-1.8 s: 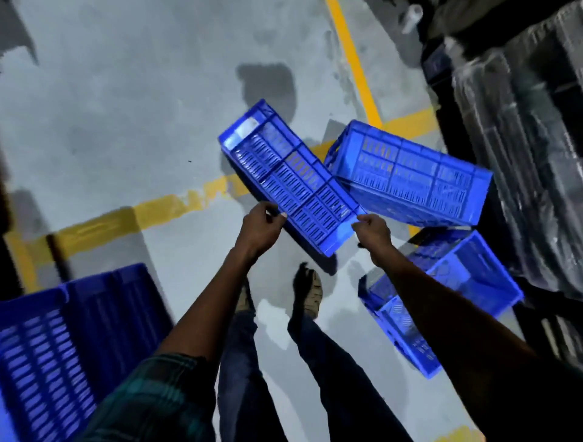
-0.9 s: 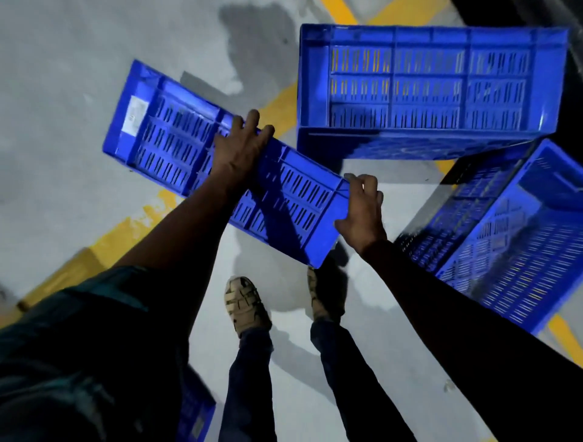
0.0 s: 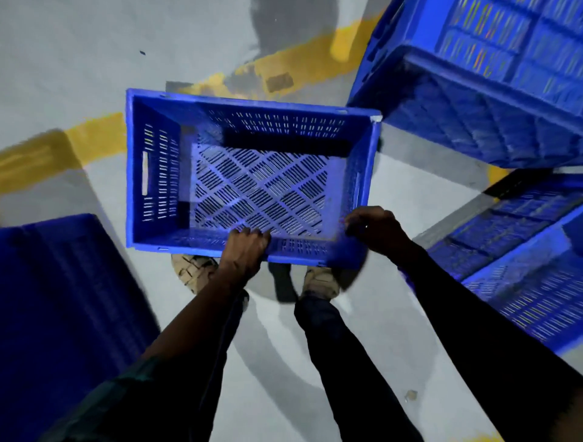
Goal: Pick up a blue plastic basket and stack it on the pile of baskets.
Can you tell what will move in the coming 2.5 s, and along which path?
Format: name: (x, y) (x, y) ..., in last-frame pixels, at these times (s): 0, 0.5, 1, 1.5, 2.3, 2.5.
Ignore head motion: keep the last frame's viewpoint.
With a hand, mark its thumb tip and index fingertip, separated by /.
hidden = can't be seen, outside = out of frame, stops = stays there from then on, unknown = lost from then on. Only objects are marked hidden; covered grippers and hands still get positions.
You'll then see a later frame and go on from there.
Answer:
blue plastic basket: (253, 178) (253, 179) (235, 191) (180, 243) hidden hidden
left hand: (259, 252)/(261, 237) (241, 197)/(215, 180) (166, 187)/(118, 184) (75, 231)/(72, 248) unknown
right hand: (351, 228)/(350, 224) (347, 202)/(364, 201) (332, 194)/(333, 219) (339, 213)/(357, 256) unknown

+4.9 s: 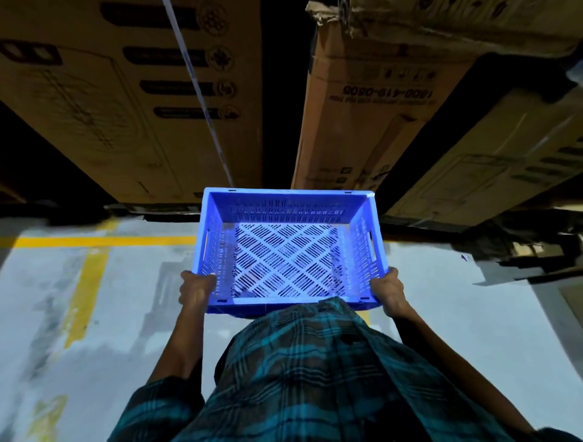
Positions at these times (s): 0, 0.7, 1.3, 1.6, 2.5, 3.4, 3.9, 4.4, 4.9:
left hand: (215, 277)/(197, 279) (211, 260)/(208, 268) (217, 274)/(203, 279) (233, 266)/(199, 264) outside outside outside outside outside
right hand: (375, 283)/(384, 275) (374, 282)/(379, 265) (366, 286)/(394, 276) (357, 300)/(380, 281) outside outside outside outside outside

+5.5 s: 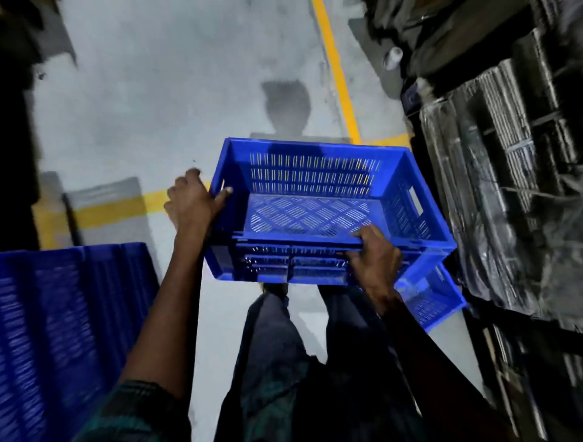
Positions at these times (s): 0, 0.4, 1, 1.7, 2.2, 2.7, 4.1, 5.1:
blue plastic basket: (323, 214) (295, 253) (271, 252) (77, 338) outside outside outside outside
left hand: (230, 189)/(197, 176) (175, 264)/(177, 278) (155, 269)/(156, 288) outside outside outside outside outside
right hand: (349, 252)/(355, 240) (342, 285)/(338, 271) (367, 263)/(365, 250) (264, 259)/(273, 239) (227, 263)/(228, 266) (92, 253)/(118, 262) outside outside

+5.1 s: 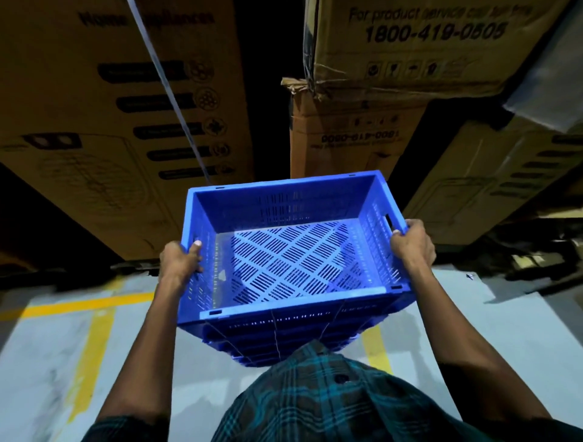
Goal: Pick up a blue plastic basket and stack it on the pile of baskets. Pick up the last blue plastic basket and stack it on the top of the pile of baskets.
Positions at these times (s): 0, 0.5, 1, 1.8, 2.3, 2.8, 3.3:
left hand: (197, 241)/(195, 253) (199, 238)/(196, 252) (195, 239)/(191, 255) (196, 241)/(186, 254) (211, 254)/(192, 243) (229, 279)/(211, 277) outside
right hand: (399, 231)/(406, 226) (402, 237)/(406, 229) (395, 233)/(399, 226) (393, 237)/(404, 231) (392, 243)/(406, 235) (373, 278)/(398, 255) (312, 419)/(295, 372)

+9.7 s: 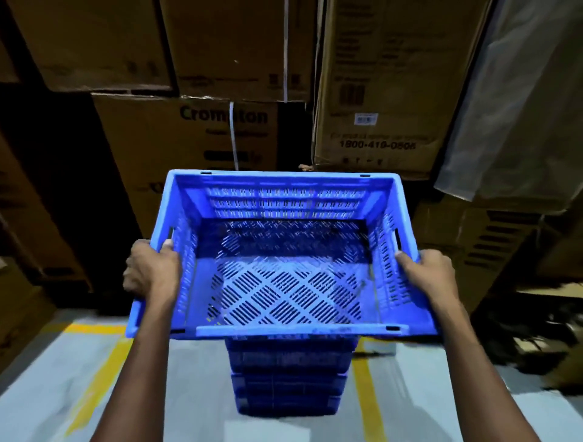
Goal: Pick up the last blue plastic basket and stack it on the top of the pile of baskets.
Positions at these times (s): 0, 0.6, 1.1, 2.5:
blue plastic basket: (284, 255) (272, 230) (289, 219) (294, 218)
left hand: (165, 243)/(149, 248) (196, 201)/(188, 210) (218, 187)/(213, 196) (222, 201)/(211, 205)
right hand: (398, 253)/(412, 276) (362, 221)/(374, 230) (361, 207)/(370, 210) (370, 207)/(379, 209)

